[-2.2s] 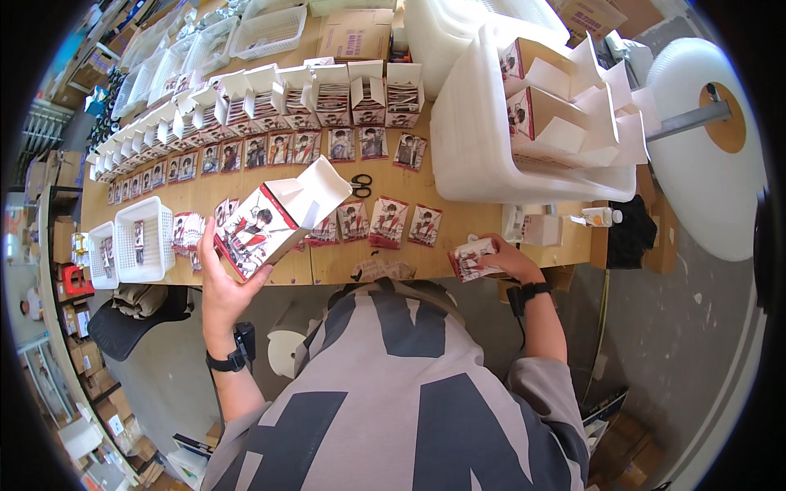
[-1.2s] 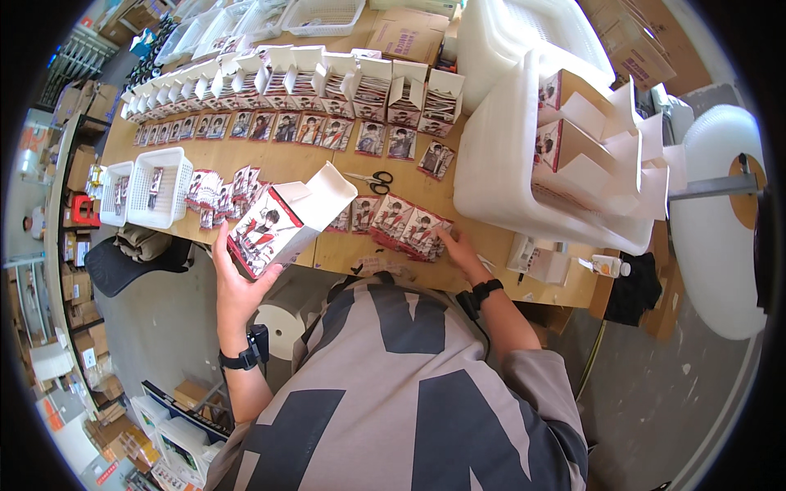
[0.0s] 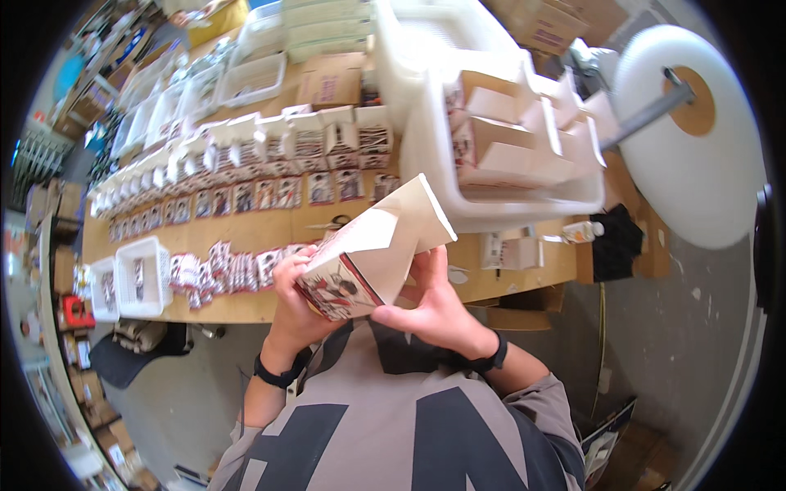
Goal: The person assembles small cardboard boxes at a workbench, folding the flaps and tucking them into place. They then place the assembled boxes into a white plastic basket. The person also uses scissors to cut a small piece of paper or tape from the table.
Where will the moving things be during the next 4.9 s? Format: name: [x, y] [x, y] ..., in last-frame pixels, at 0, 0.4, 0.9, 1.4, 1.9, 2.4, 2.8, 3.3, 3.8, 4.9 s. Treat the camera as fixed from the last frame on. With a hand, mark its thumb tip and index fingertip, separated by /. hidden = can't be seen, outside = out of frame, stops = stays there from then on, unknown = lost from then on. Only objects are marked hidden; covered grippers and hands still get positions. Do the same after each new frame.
printed red and white cardboard box: [366, 260] [611, 210] [595, 167] [564, 162] [550, 173] stops
printed red and white cardboard box: [296, 110] [296, 110] [296, 110] [296, 110] [296, 110] [301, 122] [292, 106] [344, 172] [408, 268] [386, 288]
left hand: [357, 305]/[307, 264] [428, 264]/[433, 206] [530, 193]/[541, 156] [508, 191]/[494, 150] [219, 122]/[210, 116] [317, 120]/[304, 117] [310, 96]/[303, 94] [342, 171]/[310, 120] [429, 306]/[364, 254] [381, 308]/[374, 256]
right hand: [376, 314]/[410, 225] [583, 244]/[632, 201] [595, 181]/[610, 142] [590, 191]/[596, 164] [595, 285]/[602, 279] [483, 334]/[501, 309] [465, 340]/[479, 317] [401, 307]/[411, 244] [399, 297]/[434, 237] [443, 282]/[427, 254]

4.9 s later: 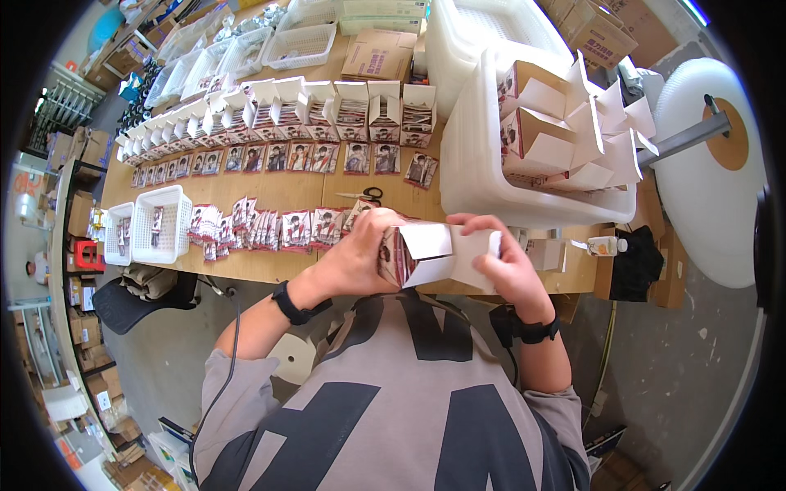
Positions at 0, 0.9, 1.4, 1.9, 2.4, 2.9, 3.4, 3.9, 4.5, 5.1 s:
printed red and white cardboard box: [418, 255] [401, 231] [409, 241] [404, 235] [409, 254] [409, 265] [406, 274] [391, 267] [401, 261] [326, 259]
left hand: [403, 281]/[407, 225] [398, 253]/[400, 204] [401, 258]/[404, 212] [392, 259]/[402, 203] [390, 278]/[391, 228] [389, 289]/[387, 241] [398, 304]/[394, 251] [392, 296]/[354, 233] [394, 283]/[368, 231] [303, 270]/[294, 239]
right hand: [472, 262]/[459, 231] [432, 249]/[439, 225] [418, 238]/[443, 208] [416, 234]/[422, 192] [427, 240]/[417, 214] [424, 260]/[414, 222] [422, 272]/[410, 233] [415, 276]/[417, 210] [426, 265]/[436, 199] [493, 255]/[481, 237]

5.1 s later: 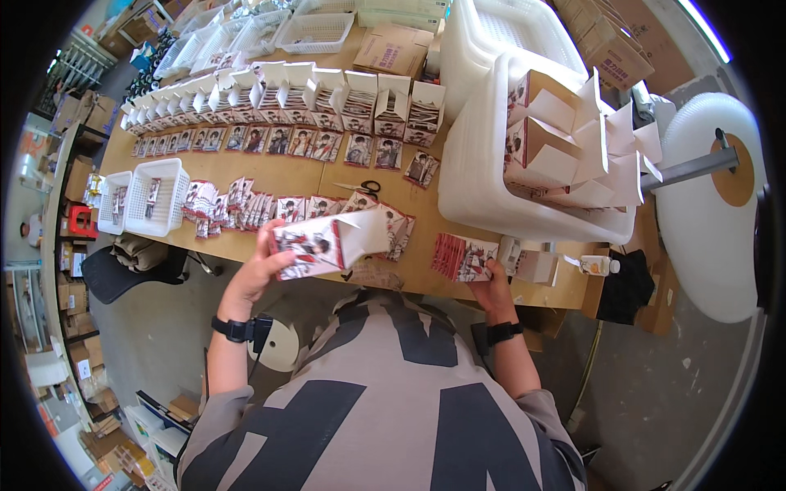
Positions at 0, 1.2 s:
printed red and white cardboard box: [317, 247] [291, 238]
stack of red illustrated card packets: [464, 259] [424, 245]
left hand: [292, 256]/[287, 224] [255, 263]/[272, 241]
right hand: [485, 262]/[476, 243] [425, 261]/[429, 230]

